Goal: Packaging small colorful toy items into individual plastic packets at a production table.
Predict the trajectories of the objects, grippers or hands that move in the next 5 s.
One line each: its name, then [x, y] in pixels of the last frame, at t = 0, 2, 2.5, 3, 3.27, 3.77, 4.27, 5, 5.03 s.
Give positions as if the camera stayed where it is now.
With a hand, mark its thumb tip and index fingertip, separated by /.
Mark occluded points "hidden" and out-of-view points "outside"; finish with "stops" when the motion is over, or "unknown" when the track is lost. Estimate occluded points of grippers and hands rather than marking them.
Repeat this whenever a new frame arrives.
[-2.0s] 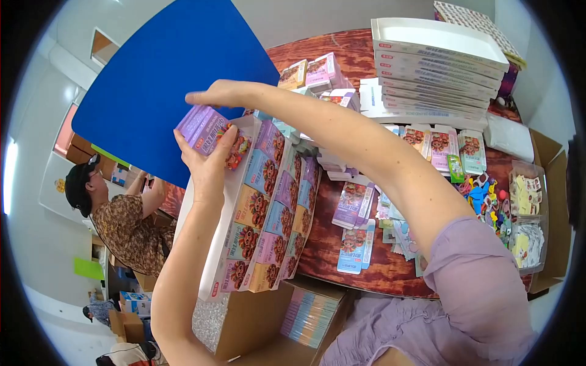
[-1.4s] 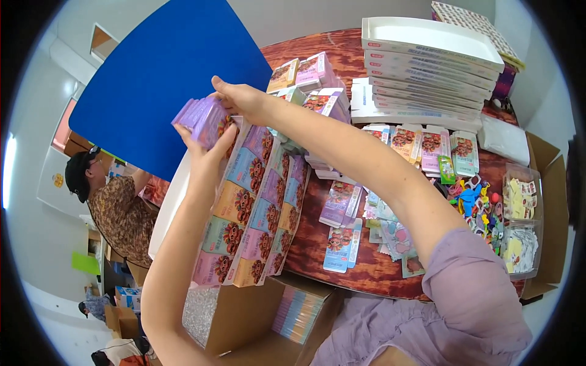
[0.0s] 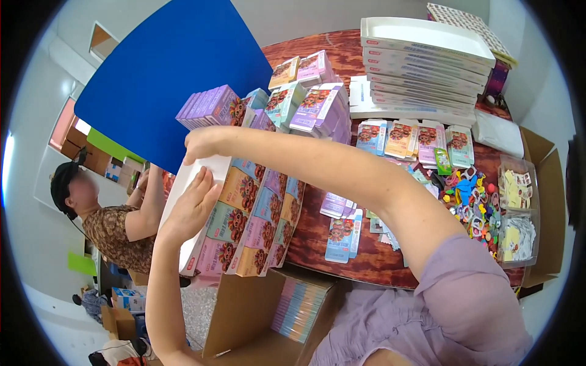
white cardboard display tray: [194, 206] [206, 188] stops
bunch of flat blue cartons: [371, 136] [371, 136] [371, 136] [372, 143] [382, 138] [382, 137] [384, 132] [394, 180] [394, 182]
right hand: [188, 172]/[192, 160] [395, 181]/[389, 173] [364, 161]/[358, 132] [368, 156]/[368, 147] [366, 156]/[368, 148] [372, 143]/[375, 138] [376, 143]/[376, 136] [384, 178]/[380, 180] [385, 180]/[380, 183]

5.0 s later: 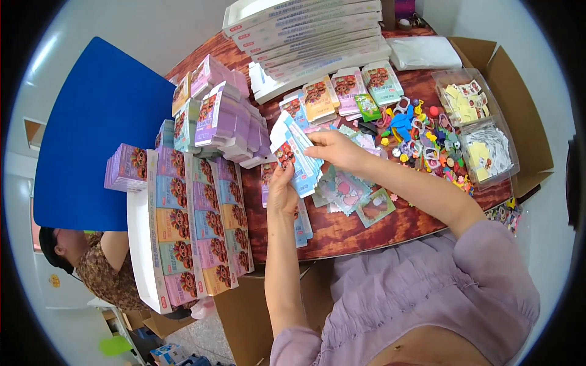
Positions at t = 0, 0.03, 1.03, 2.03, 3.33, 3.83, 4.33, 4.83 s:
bunch of flat blue cartons: [296, 157] [296, 159] [294, 220] [303, 225] [314, 227] stops
a few flat blue cartons: hidden hidden [290, 121] [309, 122] stops
small blue toy box: hidden hidden hidden hidden [376, 265] [383, 259] [377, 236] [376, 242]
left hand: [289, 161]/[294, 149] [289, 164]/[294, 151] [285, 223]/[284, 211] [297, 221]/[280, 220] [195, 311]/[194, 294] [349, 307]/[330, 252] [389, 259]/[385, 236] [374, 253]/[377, 229]
right hand: [302, 152]/[302, 155] [304, 154]/[303, 158] [301, 116]/[299, 113] [325, 230]/[318, 216] [383, 255]/[372, 237] [397, 245]/[389, 226] [392, 246]/[394, 238] [392, 237]/[377, 221]

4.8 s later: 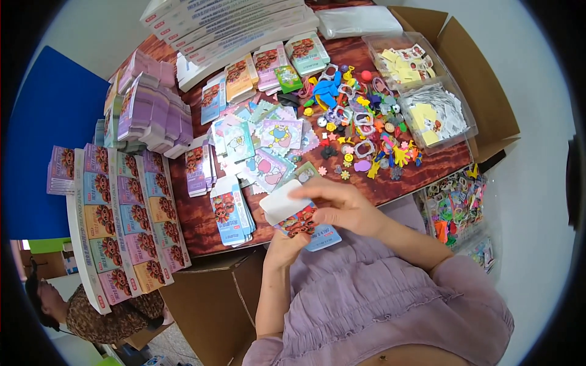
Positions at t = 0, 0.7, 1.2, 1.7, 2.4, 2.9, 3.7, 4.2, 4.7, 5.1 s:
small blue toy box: [302, 222] [324, 207] [323, 216] [322, 222] [265, 221] [288, 216] [285, 205] [282, 207] [294, 207] [296, 209]
green card packet: [305, 173] [305, 173] [305, 173] [305, 173] [298, 189] [315, 203] [290, 202] [285, 203] [297, 202] [301, 203]
pink and yellow plastic toy: hidden hidden hidden [401, 154] [401, 154] [401, 154] [392, 150] [344, 160] [315, 170] [297, 189]
left hand: [303, 236]/[309, 208] [306, 216]/[298, 197] [309, 221]/[291, 197] [309, 223]/[300, 196] [294, 230]/[257, 206] [299, 233]/[271, 203] [297, 218]/[265, 194] [295, 219]/[262, 195] [303, 222]/[272, 197] [314, 219]/[280, 194]
right hand: [314, 214]/[295, 198] [331, 188]/[326, 176] [323, 200]/[323, 195] [333, 209]/[327, 201] [306, 185]/[303, 168] [312, 194]/[313, 190] [392, 150]/[397, 145] [342, 166]/[340, 154] [316, 178]/[313, 168] [303, 196]/[302, 182]

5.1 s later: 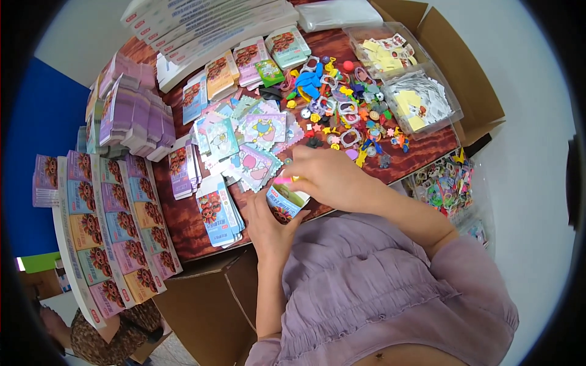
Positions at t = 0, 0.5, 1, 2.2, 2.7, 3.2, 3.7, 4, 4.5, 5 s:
small blue toy box: [286, 203] [287, 203] [323, 188] [311, 192] [315, 192] [319, 191] [317, 192] [318, 193] [324, 187] [306, 188]
green card packet: [290, 196] [311, 190] [333, 183] [319, 189] [323, 188] [327, 188] [325, 188] [326, 189] [331, 183] hidden
small white sticker: hidden hidden hidden hidden hidden hidden [437, 101] [416, 110] [417, 119] [308, 172]
left hand: [304, 212]/[268, 189] [306, 212]/[275, 187] [334, 206]/[311, 172] [324, 210]/[301, 175] unknown
right hand: [292, 188]/[290, 174] [297, 196]/[281, 180] [422, 106]/[422, 106] [434, 118]/[429, 107] [435, 110]/[438, 105] [436, 111]/[436, 104] [436, 104]/[436, 102] [416, 117]/[421, 110] [419, 121]/[425, 121] [316, 174]/[319, 167]

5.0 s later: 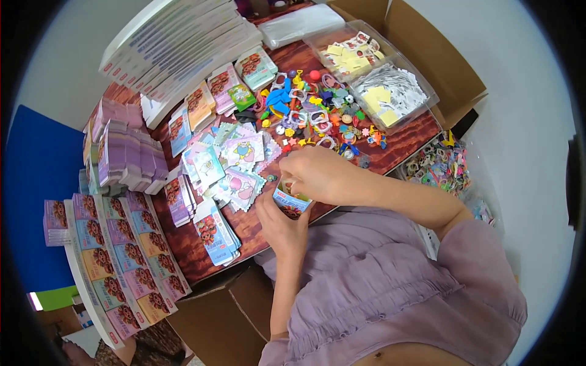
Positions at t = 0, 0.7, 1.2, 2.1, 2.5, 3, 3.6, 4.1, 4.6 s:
small blue toy box: [291, 200] [276, 200] [276, 203] [313, 207] [312, 210] [315, 217] [312, 220] [185, 249] [183, 250]
small blue toy box: hidden hidden hidden hidden hidden hidden hidden [212, 234] [234, 253]
left hand: [310, 202]/[275, 188] [299, 200]/[265, 193] [301, 199]/[260, 194] [305, 217]/[291, 196] [302, 217]/[285, 200] [304, 222]/[285, 196] [300, 224]/[294, 205] [177, 253]/[164, 243] [242, 256]/[226, 235]
right hand: [295, 186]/[297, 179] [291, 210]/[273, 196] [291, 210]/[286, 195] [308, 186]/[300, 185] [304, 197]/[302, 194] [311, 199]/[309, 195] [315, 204]/[307, 200] [244, 235]/[239, 228] [233, 243]/[227, 240]

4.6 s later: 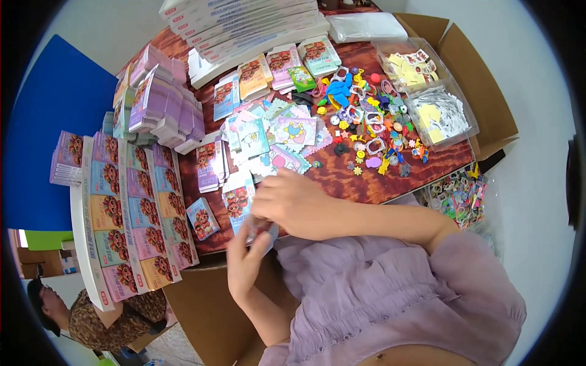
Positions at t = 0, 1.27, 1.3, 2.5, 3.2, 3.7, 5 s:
small blue toy box: [262, 232] [332, 209] [332, 210] [339, 229] [286, 206] [296, 205] [306, 193]
lilac cartoon card packet: [296, 131] [296, 131] [296, 131] [296, 131] [290, 130] [328, 187] [314, 187]
blue plastic toy: [339, 91] [339, 91] [339, 91] [339, 91] [339, 91] [339, 91] [364, 88]
left hand: [269, 237]/[255, 212] [321, 216]/[305, 192] [321, 216]/[305, 192] [320, 223]/[312, 195] [303, 219]/[273, 198] [302, 217]/[282, 189] [315, 211]/[288, 183]
right hand: [267, 222]/[262, 217] [338, 189]/[333, 186] [338, 190]/[333, 187] [343, 202]/[338, 197] [298, 141]/[300, 118] [335, 186]/[329, 177] [379, 80]/[372, 68]

